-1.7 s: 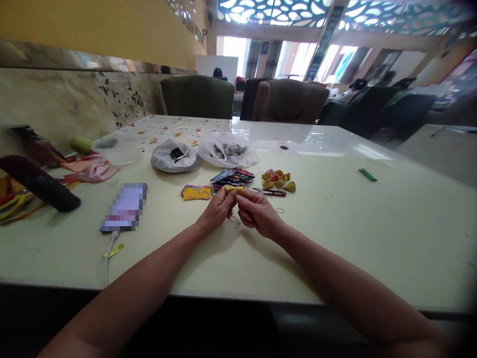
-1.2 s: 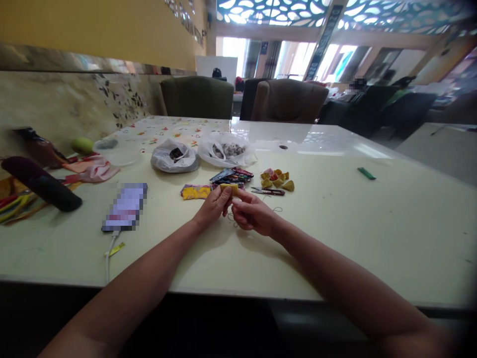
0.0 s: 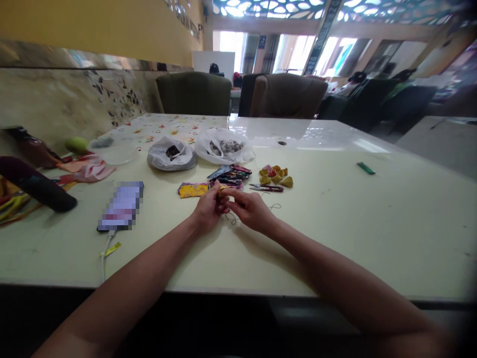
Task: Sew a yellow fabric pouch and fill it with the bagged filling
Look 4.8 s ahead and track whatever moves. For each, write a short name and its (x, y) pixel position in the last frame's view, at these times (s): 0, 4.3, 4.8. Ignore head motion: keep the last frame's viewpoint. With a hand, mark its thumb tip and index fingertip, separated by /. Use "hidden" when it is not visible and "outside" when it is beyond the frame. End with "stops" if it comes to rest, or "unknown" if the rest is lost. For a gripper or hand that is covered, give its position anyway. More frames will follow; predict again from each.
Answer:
small yellow fabric pouch being sewn: (223, 192) (233, 182) (234, 187)
left hand: (221, 176)/(224, 192) (209, 187)/(204, 183) (234, 178)/(230, 183)
right hand: (227, 203)/(219, 195) (239, 187)/(237, 188) (237, 185)/(237, 182)

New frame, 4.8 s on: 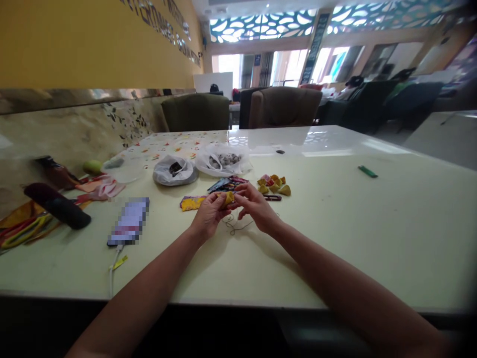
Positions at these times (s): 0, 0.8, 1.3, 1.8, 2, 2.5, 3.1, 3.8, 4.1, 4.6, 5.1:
small yellow fabric pouch being sewn: (230, 199) (226, 198) (223, 197) (222, 196) (222, 196) (220, 196) (220, 197) (223, 202) stops
left hand: (229, 190)/(226, 195) (228, 196)/(224, 197) (223, 195)/(222, 194) (222, 194)/(220, 192) (222, 194)/(220, 192) (215, 193)/(215, 191) (224, 197)/(218, 194) (223, 197)/(221, 194) stops
right hand: (232, 197)/(233, 193) (235, 194)/(241, 200) (233, 198)/(229, 198) (233, 199)/(226, 195) (233, 200)/(226, 194) (232, 203)/(224, 199) (235, 199)/(232, 202) (233, 202)/(224, 198) (233, 201)/(225, 197) (231, 204)/(223, 199) (229, 206)/(225, 205)

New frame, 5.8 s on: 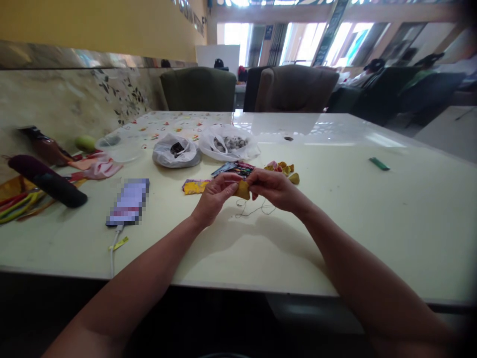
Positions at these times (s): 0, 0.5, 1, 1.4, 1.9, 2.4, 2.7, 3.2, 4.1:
small yellow fabric pouch being sewn: (243, 189) (247, 194) (244, 201) (244, 200) (241, 194) (239, 196) (242, 196) (240, 194) (238, 192)
left hand: (240, 185)/(239, 180) (245, 191)/(243, 192) (243, 198)/(241, 203) (244, 198)/(240, 202) (239, 192)/(236, 197) (240, 193)/(239, 196) (241, 194)/(241, 196) (239, 190)/(232, 193) (242, 184)/(237, 187)
right hand: (248, 188)/(249, 190) (250, 190)/(251, 190) (248, 199)/(251, 202) (246, 197)/(250, 201) (245, 190)/(244, 189) (245, 193)/(248, 198) (245, 193)/(252, 199) (246, 191)/(254, 198) (239, 188)/(246, 193)

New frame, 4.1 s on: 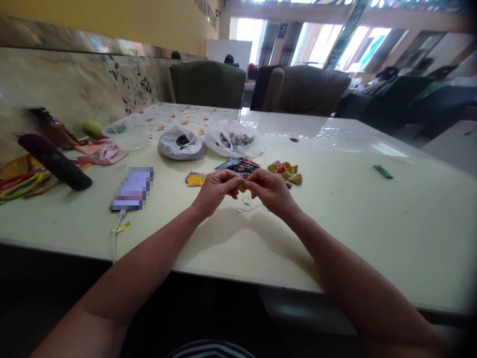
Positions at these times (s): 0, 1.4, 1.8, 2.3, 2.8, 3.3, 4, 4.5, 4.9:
left hand: (246, 178)/(241, 181) (245, 179)/(238, 183) (245, 179)/(236, 182) (242, 175)/(236, 180) (240, 172)/(241, 178) (240, 183)/(237, 182) (240, 185)/(239, 186) (239, 183)/(241, 184) (244, 189)/(245, 186)
right hand: (243, 183)/(249, 188) (247, 174)/(246, 188) (240, 182)/(247, 191) (242, 184)/(242, 182) (242, 185)/(243, 190) (240, 189)/(237, 191) (239, 188)/(241, 193) (242, 186)/(243, 192) (245, 184)/(247, 190)

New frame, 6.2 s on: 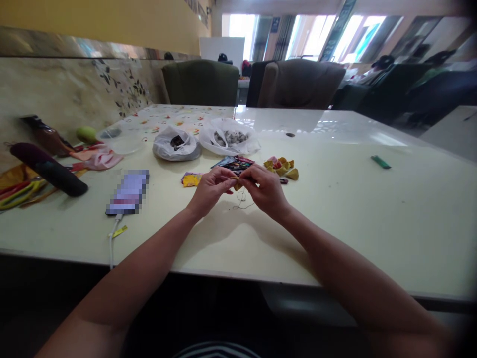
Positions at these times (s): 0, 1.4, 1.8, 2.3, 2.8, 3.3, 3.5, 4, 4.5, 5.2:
left hand: (240, 180)/(236, 178) (235, 178)/(232, 179) (238, 185)/(232, 188) (237, 178)/(233, 181) (239, 181)/(235, 178) (239, 181)/(235, 179) (237, 180)/(235, 179) (239, 182)/(237, 180) (241, 184)/(236, 181) (236, 172)/(234, 172)
right hand: (241, 178)/(242, 184) (237, 186)/(236, 186) (236, 190)/(243, 193) (237, 180)/(240, 182) (237, 180)/(241, 184) (238, 181)/(240, 183) (242, 177)/(245, 182) (238, 182)/(242, 184) (236, 183)/(242, 187) (242, 177)/(245, 181)

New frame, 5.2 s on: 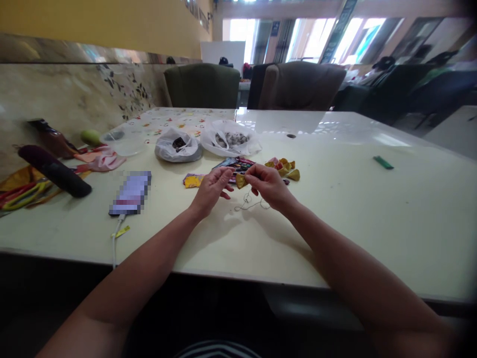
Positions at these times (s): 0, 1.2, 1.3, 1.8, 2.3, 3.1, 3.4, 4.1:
small yellow fabric pouch being sewn: (241, 181) (189, 161) (197, 165) (226, 182) (229, 180) (229, 175) (233, 178) (238, 182)
needle with dark thread: (248, 202) (324, 166) (331, 172) (318, 186) stops
dark thread snips: (286, 182) (286, 182) (286, 182) (278, 179) (285, 162) (260, 172) (262, 175) (266, 180)
left hand: (237, 172)/(236, 172) (191, 152)/(188, 154) (202, 156)/(197, 157) (233, 178)/(227, 180) (236, 177)/(231, 178) (235, 173)/(230, 174) (239, 177)/(235, 177) (242, 180)/(240, 179)
right hand: (243, 177)/(247, 181) (344, 157)/(344, 161) (363, 157)/(361, 162) (274, 179)/(270, 181) (262, 177)/(267, 171) (246, 177)/(241, 193) (246, 183)/(243, 192) (245, 186)/(240, 188)

